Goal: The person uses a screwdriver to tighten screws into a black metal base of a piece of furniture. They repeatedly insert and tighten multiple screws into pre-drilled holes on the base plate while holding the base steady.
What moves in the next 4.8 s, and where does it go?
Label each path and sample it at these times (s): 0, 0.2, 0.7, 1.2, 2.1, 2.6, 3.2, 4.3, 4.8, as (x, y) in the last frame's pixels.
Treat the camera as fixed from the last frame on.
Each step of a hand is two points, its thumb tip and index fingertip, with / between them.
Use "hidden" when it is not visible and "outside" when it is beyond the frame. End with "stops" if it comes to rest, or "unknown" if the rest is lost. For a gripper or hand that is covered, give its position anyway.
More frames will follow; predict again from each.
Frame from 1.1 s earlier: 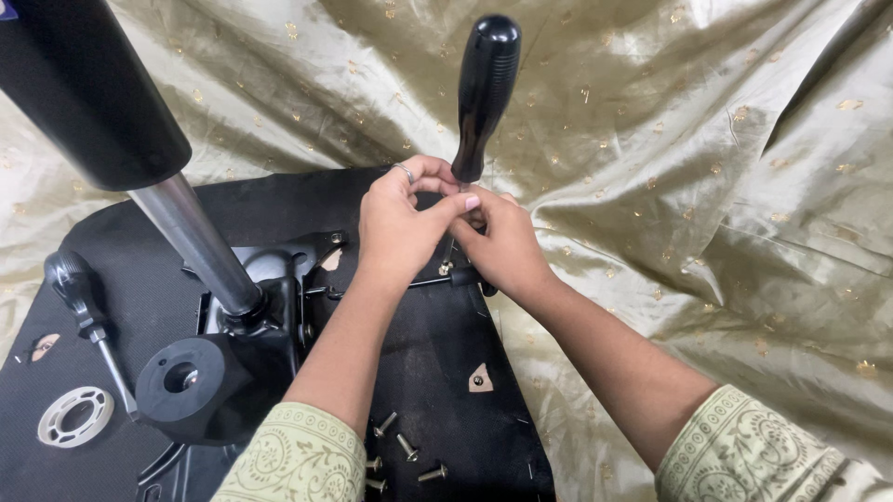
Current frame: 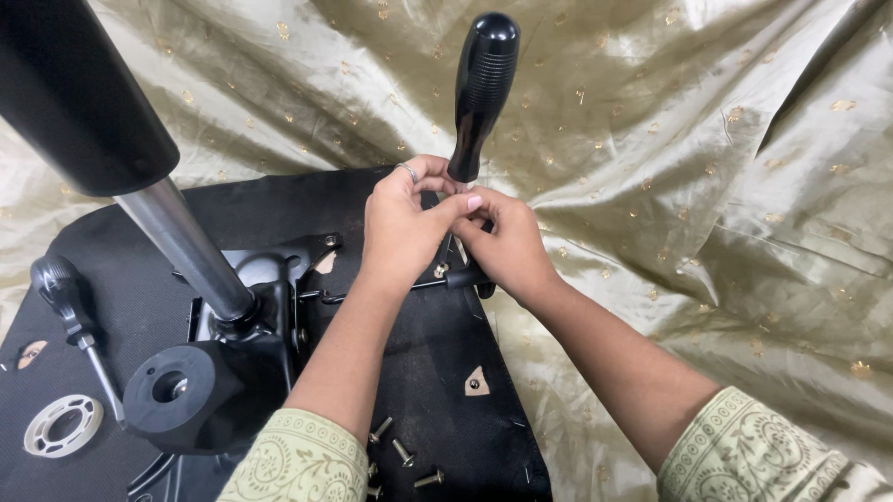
large black-handled screwdriver: (466, 156) (468, 155) (460, 154) (469, 153) (459, 150) (465, 144) (468, 142) (478, 144) (443, 148)

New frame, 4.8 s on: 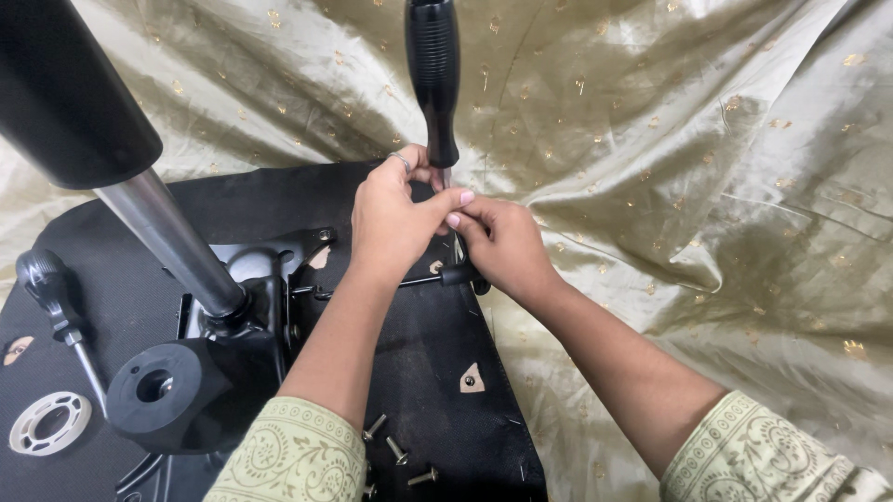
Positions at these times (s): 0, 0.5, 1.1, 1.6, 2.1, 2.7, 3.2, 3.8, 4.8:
large black-handled screwdriver: (442, 144) (450, 144) (516, 127) (553, 98) (541, 128) (471, 174) (453, 257) (466, 232) (448, 231)
silver metal screw: (435, 266) (435, 266) hidden hidden (372, 312) hidden hidden (441, 293) (441, 293)
left hand: (464, 193)/(444, 175) (427, 221)/(444, 203) (448, 268)/(451, 259) (405, 223)/(399, 218) (384, 313)/(383, 300) (374, 335)/(374, 310) (410, 324)/(406, 288) (427, 324)/(423, 288) (404, 331)/(386, 287)
right hand: (452, 218)/(451, 220) (459, 213)/(447, 207) (479, 197)/(464, 192) (507, 181)/(490, 178) (500, 212)/(483, 207) (466, 262)/(454, 270) (521, 310)/(510, 323) (504, 292)/(497, 259) (514, 311)/(519, 268)

